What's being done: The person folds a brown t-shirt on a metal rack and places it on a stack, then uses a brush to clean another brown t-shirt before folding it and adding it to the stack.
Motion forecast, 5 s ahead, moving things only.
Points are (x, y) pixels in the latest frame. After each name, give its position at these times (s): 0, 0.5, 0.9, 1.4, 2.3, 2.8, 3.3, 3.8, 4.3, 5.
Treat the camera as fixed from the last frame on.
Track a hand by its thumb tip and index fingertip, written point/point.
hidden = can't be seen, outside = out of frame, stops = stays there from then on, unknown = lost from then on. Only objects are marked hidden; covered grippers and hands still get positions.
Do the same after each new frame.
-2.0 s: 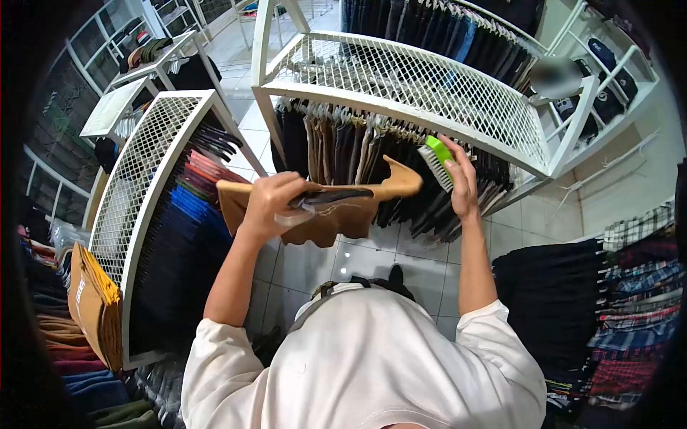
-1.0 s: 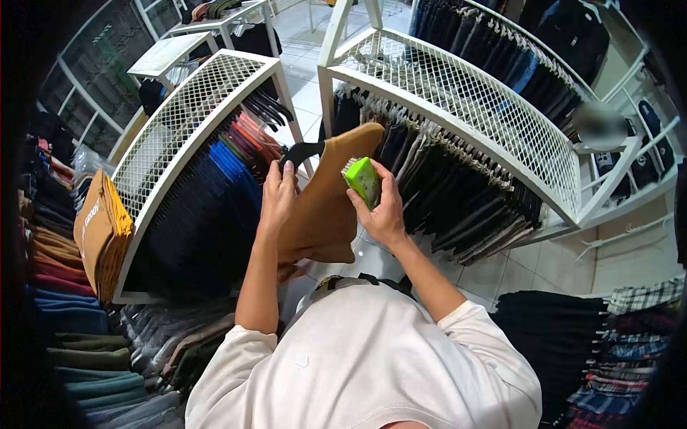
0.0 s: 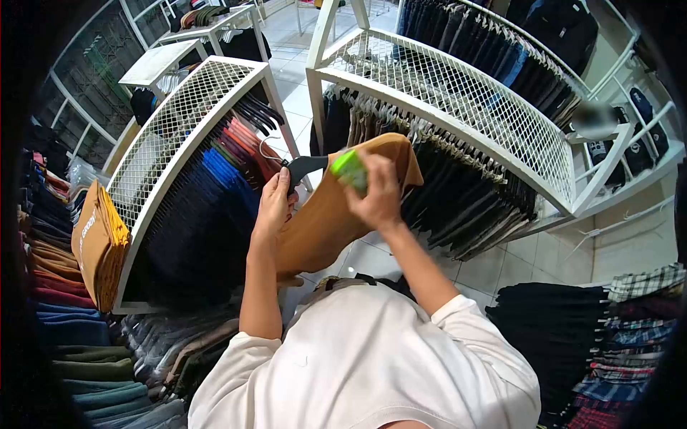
brown t-shirt with white lettering: (327, 214) (342, 209) (342, 211) (346, 206) (330, 200) (348, 191) (381, 187) (449, 184) (499, 198) (418, 185)
black clothes hanger: (301, 167) (315, 166) (318, 166) (314, 187) (357, 205) (368, 202) (400, 201) (463, 198) (509, 169) (416, 135)
green cleaning brush: (350, 172) (382, 159) (382, 169) (409, 156) (415, 162) (434, 160) (470, 165) (528, 185) (556, 170) (557, 172)
left hand: (284, 167)/(298, 183) (297, 164)/(310, 179) (300, 166)/(312, 181) (320, 193)/(320, 183) (330, 208)/(350, 189) (342, 203)/(363, 187) (372, 196)/(394, 187) (438, 191)/(465, 184) (508, 169)/(497, 153) (422, 148)/(410, 109)
right hand: (349, 182)/(364, 151) (378, 167)/(397, 139) (375, 179)/(396, 149) (398, 166)/(421, 137) (411, 177)/(421, 143) (428, 171)/(441, 146) (463, 173)/(478, 153) (524, 188)/(537, 176) (553, 173)/(564, 167) (447, 184)/(446, 175)

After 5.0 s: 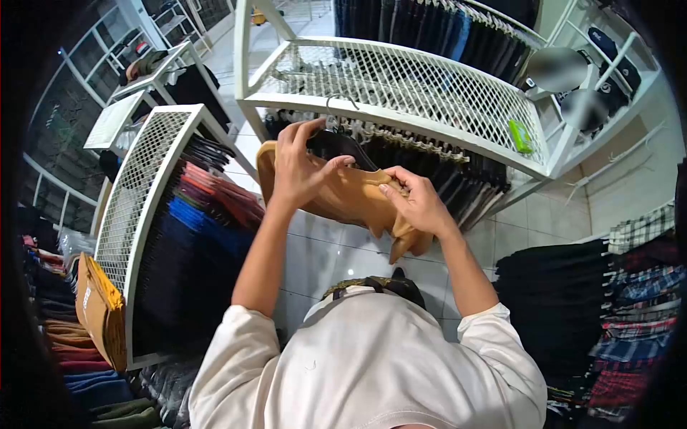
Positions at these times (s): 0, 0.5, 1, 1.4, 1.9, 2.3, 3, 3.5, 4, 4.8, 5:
brown t-shirt with white lettering: (349, 198) (266, 233) (262, 228) (328, 205) (391, 102) (405, 78) (400, 93) (399, 93) stops
black clothes hanger: (335, 147) (240, 161) (250, 152) (339, 111) (415, 20) (417, 9) (409, 41) (406, 49) (394, 44) (398, 45) hidden
left hand: (345, 158)/(321, 122) (243, 183)/(233, 162) (225, 168)/(227, 147) (286, 134)/(283, 118) (323, 35)/(311, 44) (370, 6)/(359, 15) (371, 33)/(361, 41) (367, 32)/(364, 39) (362, 31)/(361, 37) stops
right hand: (381, 190)/(380, 178) (276, 210)/(279, 196) (324, 168)/(319, 147) (414, 150)/(423, 147) (481, 71)/(485, 70) (452, 31)/(453, 33) (409, 31)/(416, 28) (399, 41)/(398, 36) (395, 46)/(393, 45) (397, 46)/(396, 45) (392, 39)/(391, 46)

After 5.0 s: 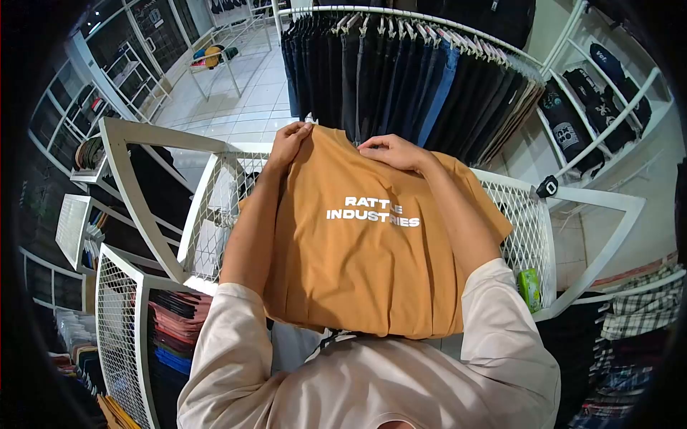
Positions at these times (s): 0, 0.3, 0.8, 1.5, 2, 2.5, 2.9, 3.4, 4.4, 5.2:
brown t-shirt with white lettering: (368, 233) (367, 235) (374, 241) (369, 252) (368, 261) (357, 311) (362, 293) (362, 294) (358, 335) (363, 359)
left hand: (308, 126)/(313, 129) (309, 124)/(313, 129) (352, 218)/(338, 202) (363, 263)/(342, 258) (373, 271)/(351, 270) (331, 350)/(325, 339) (346, 382)/(341, 370) (352, 363)/(347, 351) (354, 374)/(344, 363) (316, 381)/(316, 373)
right hand: (359, 151)/(359, 153) (359, 147)/(359, 157) (446, 161)/(451, 162) (399, 184)/(407, 183) (381, 187)/(397, 196) (400, 329)/(409, 326) (375, 335)/(386, 333) (369, 341)/(376, 339) (387, 380)/(386, 378) (387, 395)/(393, 380)

